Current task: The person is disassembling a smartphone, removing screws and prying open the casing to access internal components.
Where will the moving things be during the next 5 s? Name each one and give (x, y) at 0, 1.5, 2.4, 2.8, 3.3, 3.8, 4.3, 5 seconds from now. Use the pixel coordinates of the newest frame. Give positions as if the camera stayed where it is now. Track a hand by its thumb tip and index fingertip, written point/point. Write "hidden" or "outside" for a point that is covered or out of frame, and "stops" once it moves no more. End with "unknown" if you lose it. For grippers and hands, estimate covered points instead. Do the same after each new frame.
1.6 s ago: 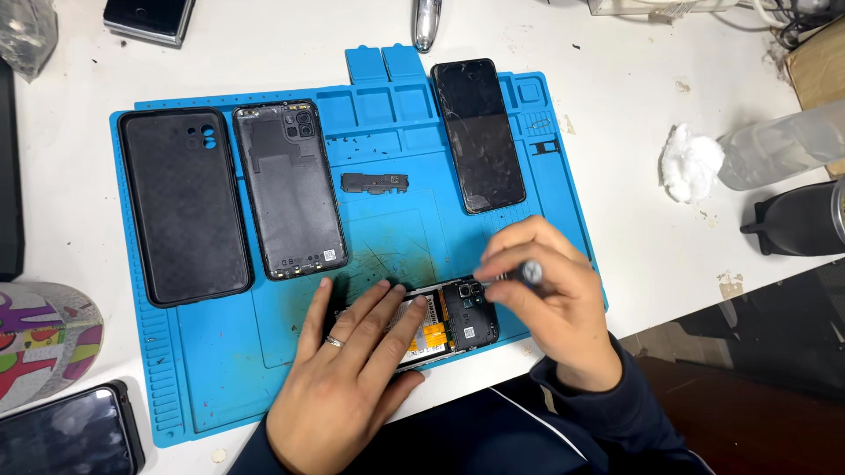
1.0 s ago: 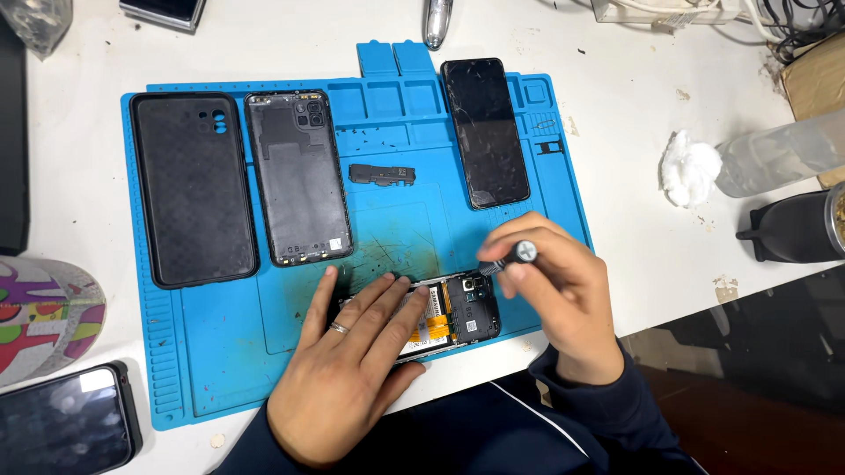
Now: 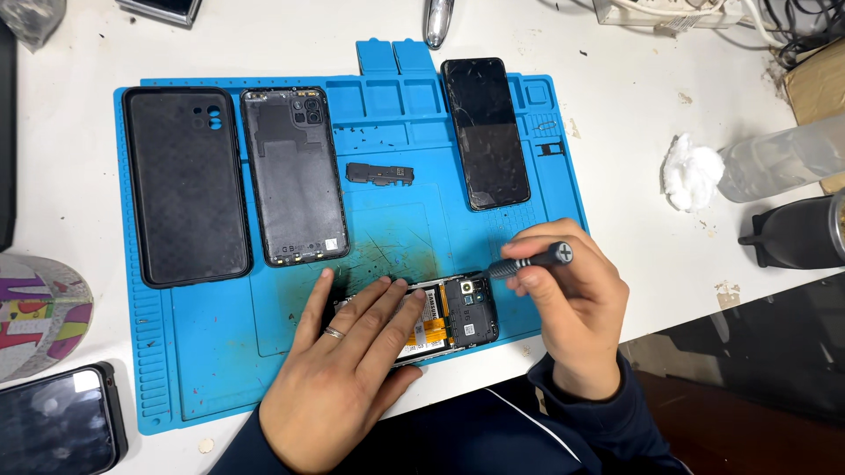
gray precision screwdriver: (524, 264) (511, 269) (500, 259) (502, 258) (510, 261) (503, 249) (511, 242) (507, 256)
right hand: (525, 263)/(512, 257) (500, 269)/(516, 266) (502, 261)/(501, 254) (506, 256)/(498, 239) (490, 268)/(508, 251) (500, 254)/(487, 230) (511, 245)/(516, 230) (511, 253)/(512, 249)

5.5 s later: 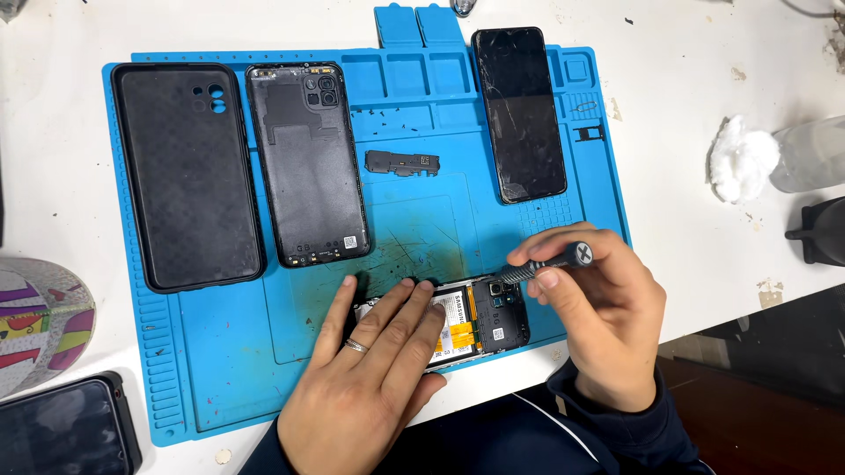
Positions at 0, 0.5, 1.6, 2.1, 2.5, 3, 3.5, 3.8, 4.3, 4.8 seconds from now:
gray precision screwdriver: (539, 268) (529, 286) (540, 286) (537, 272) (533, 270) (536, 275) (536, 266) (536, 267) (539, 268) (579, 274)
right hand: (541, 267)/(538, 262) (523, 289)/(513, 279) (516, 290)/(540, 278) (526, 276)/(538, 243) (546, 267)/(516, 262) (523, 282)/(546, 273) (536, 272)/(525, 230) (531, 276)/(521, 244) (527, 280)/(518, 243) (572, 273)/(558, 258)

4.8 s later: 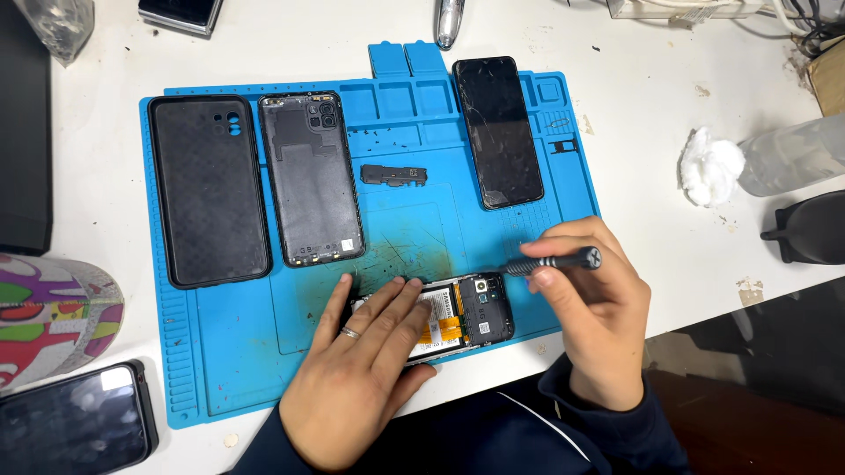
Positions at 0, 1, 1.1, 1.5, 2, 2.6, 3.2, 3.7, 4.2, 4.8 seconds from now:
opened smartphone with exposed battery: (432, 317) (441, 322) (443, 321) (452, 315) (449, 319) (435, 288) (373, 335) (381, 345) stops
gray precision screwdriver: (545, 264) (624, 291) (626, 292) (624, 292) (627, 290) (625, 287) (621, 285) (623, 284) (623, 285) (629, 290)
left hand: (439, 362)/(430, 305) (477, 320)/(442, 284) (475, 314)/(450, 291) (470, 315)/(467, 292) (475, 310)/(472, 312) (444, 282)/(440, 266) (384, 314)/(388, 290) (501, 405)/(489, 399) (497, 401)/(494, 403) (529, 404)/(526, 400)
right hand: (539, 263)/(527, 252) (631, 287)/(613, 275) (632, 289)/(613, 278) (630, 288)/(611, 277) (630, 286)/(613, 275) (629, 283)/(612, 270) (629, 283)/(611, 270) (629, 283)/(610, 268) (630, 280)/(614, 274) (636, 285)/(617, 276)

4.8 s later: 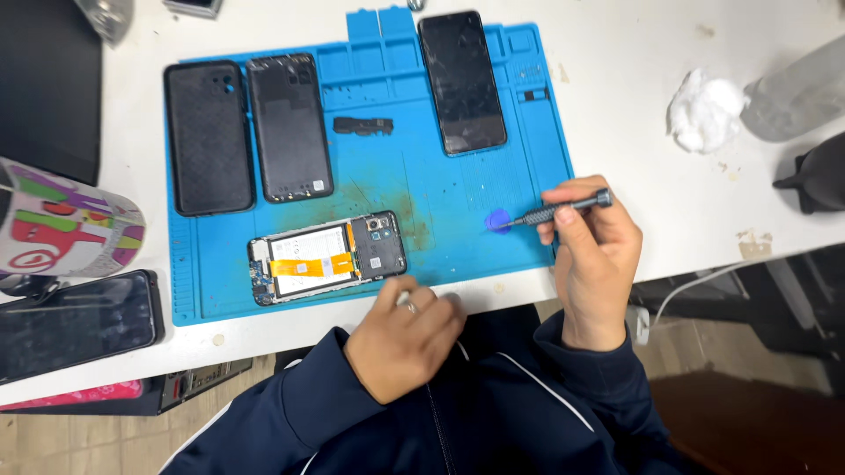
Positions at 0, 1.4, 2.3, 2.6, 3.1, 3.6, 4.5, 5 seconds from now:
left hand: (456, 314)/(457, 313) (366, 79)/(363, 87) (418, 236)/(409, 248) (423, 202)/(426, 209) (428, 186)/(440, 187) (447, 178)/(446, 181) (355, 71)/(362, 84) (354, 67)/(359, 79)

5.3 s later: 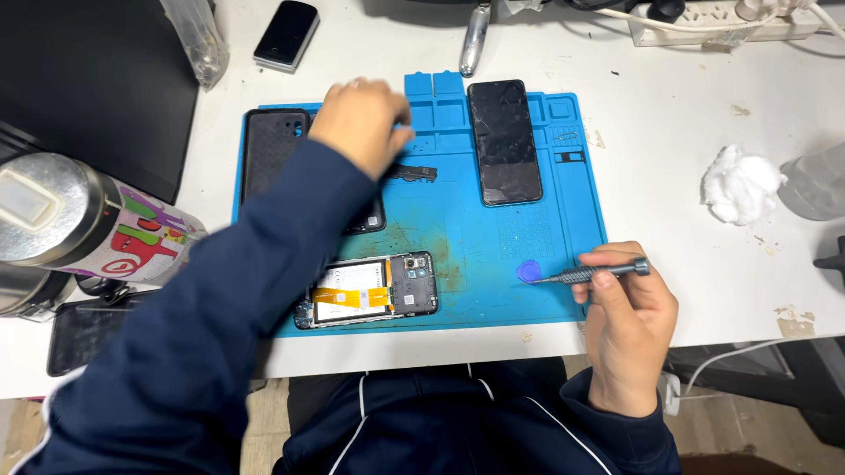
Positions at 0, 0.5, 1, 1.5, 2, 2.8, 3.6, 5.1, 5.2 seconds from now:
opened smartphone with exposed battery: (366, 290) (366, 290) (366, 290) (416, 269) (415, 277) stops
gray precision screwdriver: (594, 273) (587, 274) (590, 270) (571, 303) (507, 302) (500, 299) (505, 334) (565, 345) (565, 342)
left hand: (407, 131)/(399, 128) (368, 233)/(379, 206) (361, 322)/(361, 240) (399, 299)/(393, 236) (405, 311)/(388, 230) (404, 313)/(387, 232) (403, 313)/(391, 236) (403, 165)/(411, 174) (395, 129)/(398, 144)
right hand: (601, 268)/(587, 263) (595, 269)/(585, 263) (595, 263)/(587, 259) (570, 297)/(565, 289) (502, 300)/(500, 291) (496, 300)/(493, 290) (498, 333)/(495, 320) (560, 355)/(564, 330) (560, 354)/(563, 329)

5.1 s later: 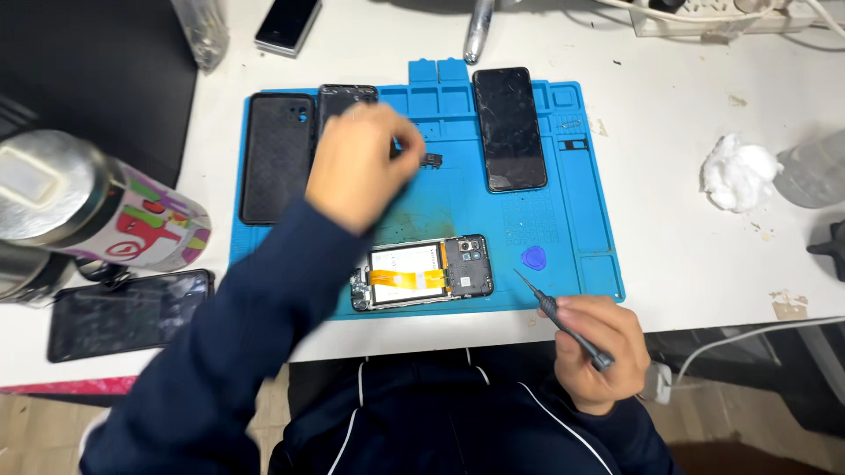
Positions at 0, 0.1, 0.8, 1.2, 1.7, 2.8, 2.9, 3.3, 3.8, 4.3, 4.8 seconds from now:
gray precision screwdriver: (568, 326) (567, 324) (533, 326) (499, 341) (487, 346) (466, 345) (469, 346) (532, 359) (563, 348) (576, 342) (573, 333)
left hand: (406, 150)/(415, 159) (398, 115)/(400, 129) (405, 192)/(412, 192) (426, 286)/(442, 281) (422, 284)/(438, 279) (440, 279)/(445, 285) (435, 277)/(448, 285) (432, 273)/(441, 284) (451, 289)/(453, 302) (418, 213)/(425, 221) (391, 113)/(392, 124)
right hand: (563, 336)/(566, 312) (563, 335)/(566, 311) (525, 332)/(527, 310) (496, 350)/(492, 334) (487, 359)/(480, 338) (459, 357)/(459, 357) (465, 366)/(464, 355) (529, 383)/(531, 359) (563, 357)/(560, 338) (577, 354)/(573, 332) (574, 343)/(572, 325)

